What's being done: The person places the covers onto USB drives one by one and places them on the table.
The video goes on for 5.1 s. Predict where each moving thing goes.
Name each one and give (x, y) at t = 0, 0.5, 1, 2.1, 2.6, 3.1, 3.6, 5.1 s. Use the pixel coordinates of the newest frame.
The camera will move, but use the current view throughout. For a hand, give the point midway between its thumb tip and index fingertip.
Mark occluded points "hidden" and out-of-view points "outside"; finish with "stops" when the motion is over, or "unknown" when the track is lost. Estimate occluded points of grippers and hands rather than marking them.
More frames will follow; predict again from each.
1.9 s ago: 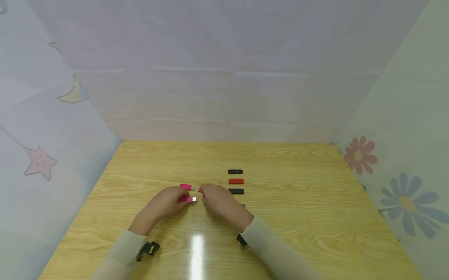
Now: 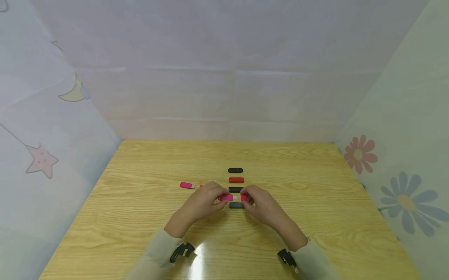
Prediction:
pink USB drive: (228, 198) (230, 199) (231, 199) (233, 200) (235, 201) (236, 200) (234, 203) (206, 206)
pink USB cap: (244, 198) (243, 199) (243, 200) (240, 200) (241, 200) (241, 200) (238, 203) (211, 207)
left hand: (233, 201) (235, 202) (235, 203) (238, 203) (239, 204) (237, 202) (236, 205) (208, 208)
right hand: (247, 201) (246, 202) (245, 203) (242, 203) (242, 202) (242, 203) (239, 205) (212, 208)

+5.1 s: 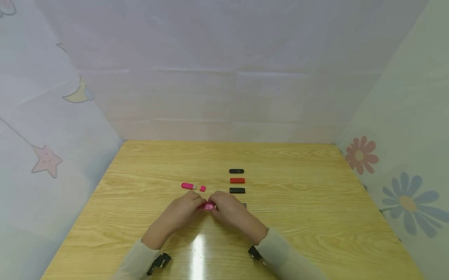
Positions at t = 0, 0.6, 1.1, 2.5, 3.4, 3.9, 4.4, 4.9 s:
pink USB drive: (207, 206) (199, 205) (195, 204) (192, 204) stops
pink USB cap: (212, 207) (204, 205) (199, 205) stops
left hand: (209, 208) (202, 207) (196, 206) (194, 206) (192, 206) (191, 193) (192, 189) (192, 187)
right hand: (213, 208) (206, 207) (200, 207) (200, 207) (202, 205) (208, 193) stops

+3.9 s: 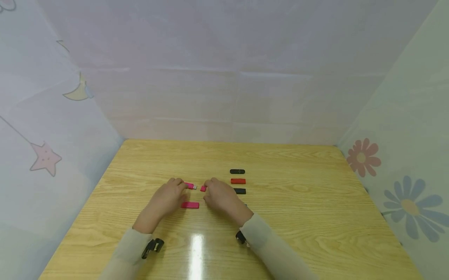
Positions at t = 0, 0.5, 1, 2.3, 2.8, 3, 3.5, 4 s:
pink USB drive: (189, 186) (189, 186) (189, 186) (190, 187) (189, 185) (193, 185) (202, 187) (208, 188)
pink USB cap: (203, 188) (203, 188) (203, 188) (202, 188) (205, 186) (209, 185) (220, 186) (230, 188)
left hand: (191, 194) (192, 189) (192, 187) (193, 189) (193, 188) (196, 188) (206, 192) (213, 192)
right hand: (209, 194) (208, 191) (208, 190) (208, 191) (210, 188) (213, 188) (222, 189) (231, 191)

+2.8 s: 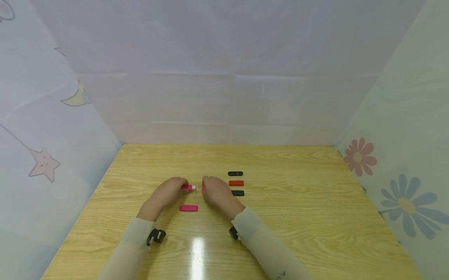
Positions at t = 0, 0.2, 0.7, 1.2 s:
pink USB drive: (188, 187) (191, 187) (201, 190) (206, 190)
pink USB cap: (203, 188) (208, 187) (218, 188) (228, 189)
left hand: (192, 191) (195, 191) (205, 194) (211, 194)
right hand: (208, 190) (211, 190) (221, 191) (230, 192)

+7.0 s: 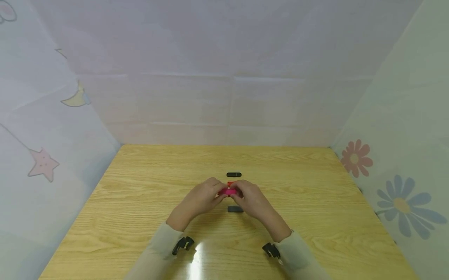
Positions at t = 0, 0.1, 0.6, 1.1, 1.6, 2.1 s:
pink USB drive: (227, 191) (225, 190) (215, 188) (207, 188) (199, 188) (196, 188)
pink USB cap: (234, 191) (232, 190) (222, 188) (214, 188) (206, 188) (201, 188)
left hand: (231, 195) (229, 194) (219, 191) (212, 192) (204, 192) (200, 192)
right hand: (234, 195) (232, 194) (223, 191) (215, 191) (207, 190) (203, 190)

